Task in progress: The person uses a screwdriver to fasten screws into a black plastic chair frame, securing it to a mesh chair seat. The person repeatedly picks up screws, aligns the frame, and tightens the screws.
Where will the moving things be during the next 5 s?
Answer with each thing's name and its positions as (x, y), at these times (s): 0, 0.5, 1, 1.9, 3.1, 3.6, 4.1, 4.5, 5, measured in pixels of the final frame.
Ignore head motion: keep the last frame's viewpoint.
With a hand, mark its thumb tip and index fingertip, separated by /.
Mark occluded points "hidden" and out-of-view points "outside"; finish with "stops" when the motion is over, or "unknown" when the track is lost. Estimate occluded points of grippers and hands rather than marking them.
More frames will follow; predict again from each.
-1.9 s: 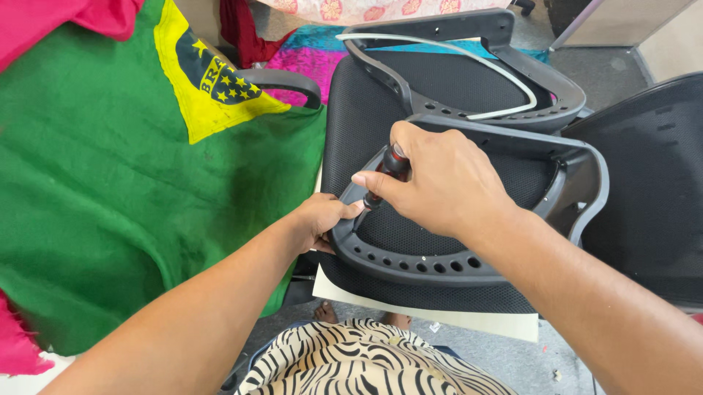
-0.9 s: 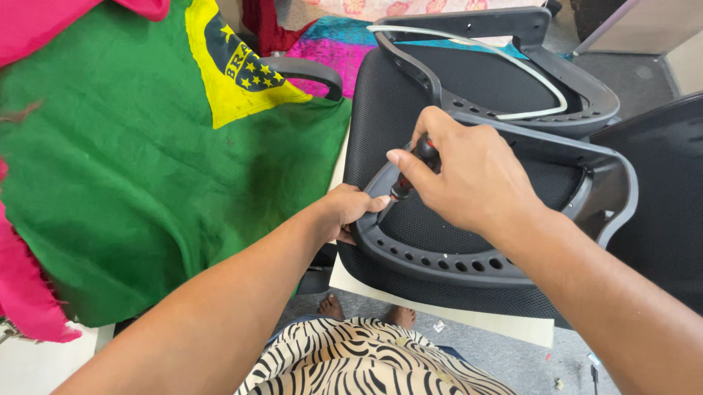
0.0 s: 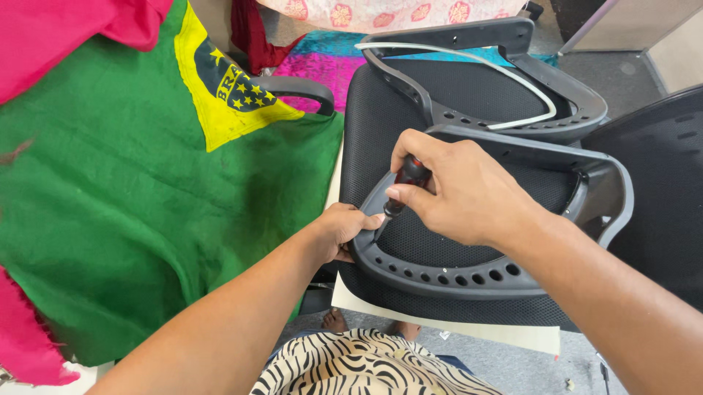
red and black screwdriver: (405, 182) (386, 178) (382, 179) (392, 178) (402, 174) (397, 173) (397, 173) (433, 183) (466, 224)
right hand: (394, 197)/(404, 172) (388, 197)/(391, 163) (380, 192)/(385, 143) (394, 186)/(413, 167) (392, 187)/(412, 158) (394, 188)/(389, 126) (394, 187)/(406, 152) (434, 160)/(459, 160) (495, 221)/(498, 214)

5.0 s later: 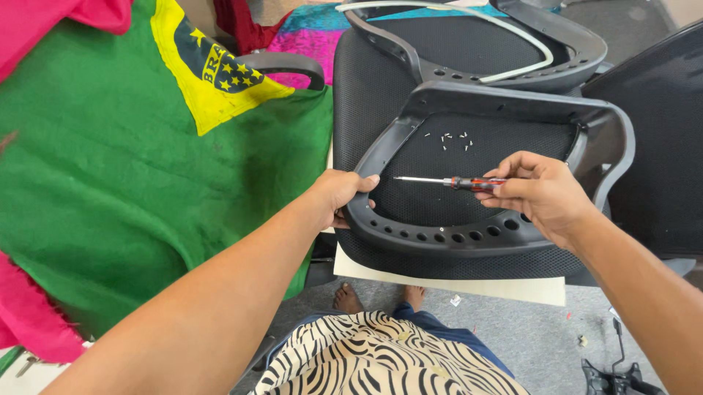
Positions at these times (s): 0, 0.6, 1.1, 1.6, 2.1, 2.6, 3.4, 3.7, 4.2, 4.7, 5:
red and black screwdriver: (461, 183) (485, 188) stops
black plastic chair frame: (457, 240) (456, 241) (460, 244) (470, 249) (468, 261) (455, 262) (454, 261) (454, 260) (458, 264) (449, 264) (439, 265)
small silver screw: hidden hidden (449, 147) (459, 158) (396, 181) (385, 173) (385, 173) (386, 169) (389, 177) (383, 179) (384, 184)
left hand: (376, 180)/(372, 190) (361, 176)/(355, 189) (352, 178)/(346, 188) (361, 190)/(354, 195) (374, 201)/(371, 202) (374, 205)/(376, 201) (379, 199)/(374, 202) stops
right hand: (495, 184)/(498, 176) (482, 170)/(483, 164) (454, 162)/(453, 157) (461, 161)/(463, 157) (402, 182)/(401, 176) (388, 175)/(391, 173) (390, 174)/(391, 172) (391, 171)/(393, 169) (391, 181)/(393, 177) (386, 183)/(387, 179) (389, 189)/(386, 181)

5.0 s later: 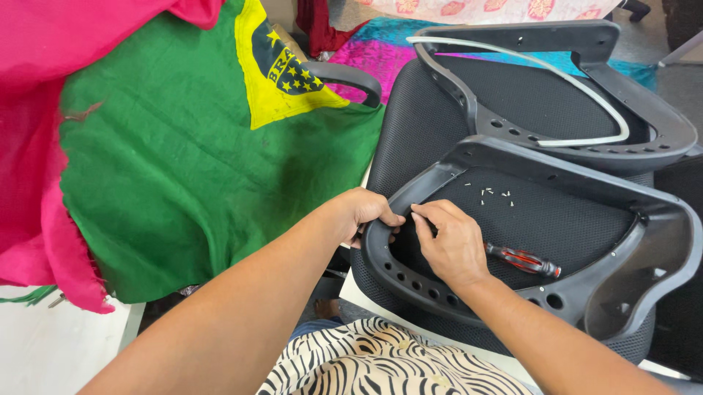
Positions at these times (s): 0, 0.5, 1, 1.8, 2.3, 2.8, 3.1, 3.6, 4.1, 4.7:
red and black screwdriver: (510, 256) (510, 256) (510, 256) (501, 259) (498, 250) (499, 250) (495, 249) (548, 212) (513, 186) (520, 187)
black plastic chair frame: (453, 303) (454, 302) (467, 307) (480, 303) (477, 301) (473, 306) (474, 305) (480, 307) stops
left hand: (403, 221)/(397, 224) (404, 221)/(399, 224) (397, 222)/(396, 223) (400, 210)/(399, 210) (400, 207)/(399, 208) (399, 213)/(396, 213) (399, 212)/(396, 212) (404, 211)/(399, 208) (410, 210)/(406, 216) (413, 201)/(404, 211)
right hand: (416, 216)/(415, 207) (415, 214)/(416, 204) (430, 216)/(428, 197) (517, 274)/(522, 249) (508, 265)/(517, 241) (505, 266)/(516, 246) (494, 267)/(512, 244) (555, 208)/(546, 201) (519, 148)/(537, 138) (525, 152)/(542, 142)

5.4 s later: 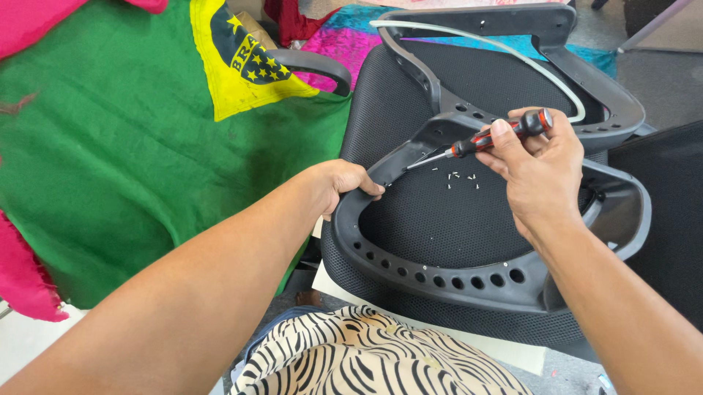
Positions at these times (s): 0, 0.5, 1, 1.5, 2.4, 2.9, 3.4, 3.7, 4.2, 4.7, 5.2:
red and black screwdriver: (479, 142) (453, 196) (487, 235) (487, 235) (487, 235) (487, 235) (487, 235) (487, 235) (487, 235) (457, 232) (507, 139)
black plastic chair frame: (457, 285) (459, 288) (447, 278) (445, 287) (444, 286) (436, 283) (436, 285) (434, 285) (448, 285) (444, 282) (459, 285)
small silver screw: hidden hidden hidden (418, 185) (407, 180) (401, 184) (402, 187) (397, 189) hidden hidden hidden
left hand: (382, 189)/(377, 196) (386, 189)/(382, 192) (385, 167)/(381, 170) (376, 191)/(375, 193) (392, 196)/(392, 197) (394, 197)/(394, 197) (394, 200)/(396, 199) (392, 197)/(394, 199) (385, 192)/(387, 194) (385, 190)/(382, 192) (385, 192)/(381, 196)
right hand: (499, 126)/(514, 119) (431, 206)/(448, 199) (392, 200)/(389, 182) (421, 190)/(421, 185) (411, 184)/(412, 180) (405, 188)/(407, 185) (407, 194)/(404, 185) (405, 200)/(399, 186) (441, 224)/(445, 207) (453, 248)/(443, 226) (523, 128)/(563, 77)

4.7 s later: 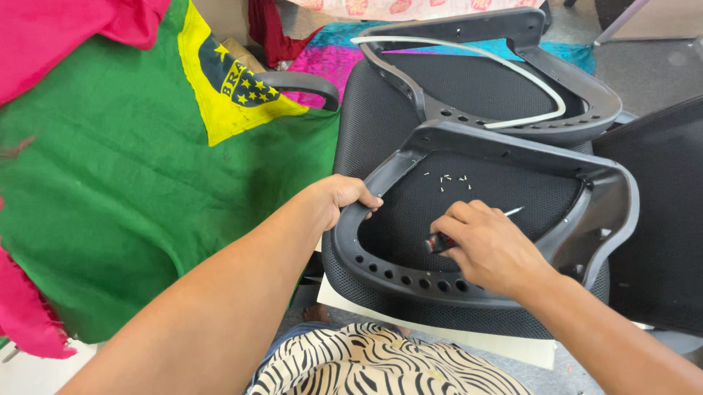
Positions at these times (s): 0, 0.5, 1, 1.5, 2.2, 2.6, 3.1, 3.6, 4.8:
red and black screwdriver: (448, 239) (484, 146) (461, 143) (428, 157) (423, 161) (400, 173) (404, 162) (403, 166) (402, 153)
black plastic chair frame: (444, 289) (459, 291) stops
right hand: (447, 254)/(435, 234) (497, 135)/(528, 84) (480, 131)/(504, 92) (441, 148)/(458, 108) (436, 153)/(449, 114) (405, 183)/(399, 147) (386, 171)/(402, 146) (404, 136)/(436, 139) (391, 163)/(399, 135)

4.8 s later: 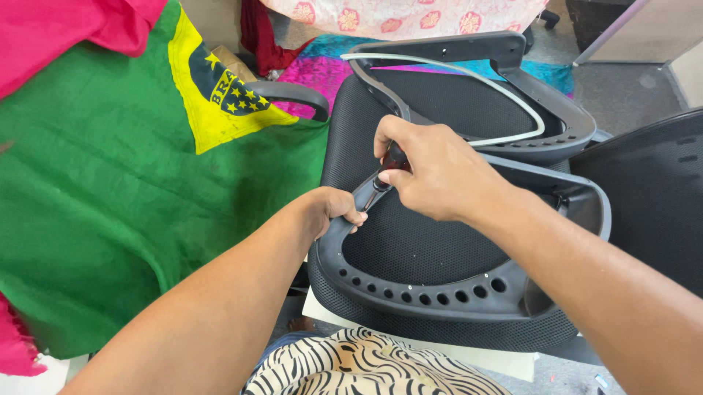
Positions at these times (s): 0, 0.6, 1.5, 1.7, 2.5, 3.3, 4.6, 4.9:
right hand: (380, 176)/(387, 149) (377, 166)/(406, 147) (378, 171)/(382, 149) (376, 167)/(401, 152) (384, 179)/(380, 141) (380, 180)/(367, 147) (379, 184)/(389, 153) (364, 170)/(385, 127)

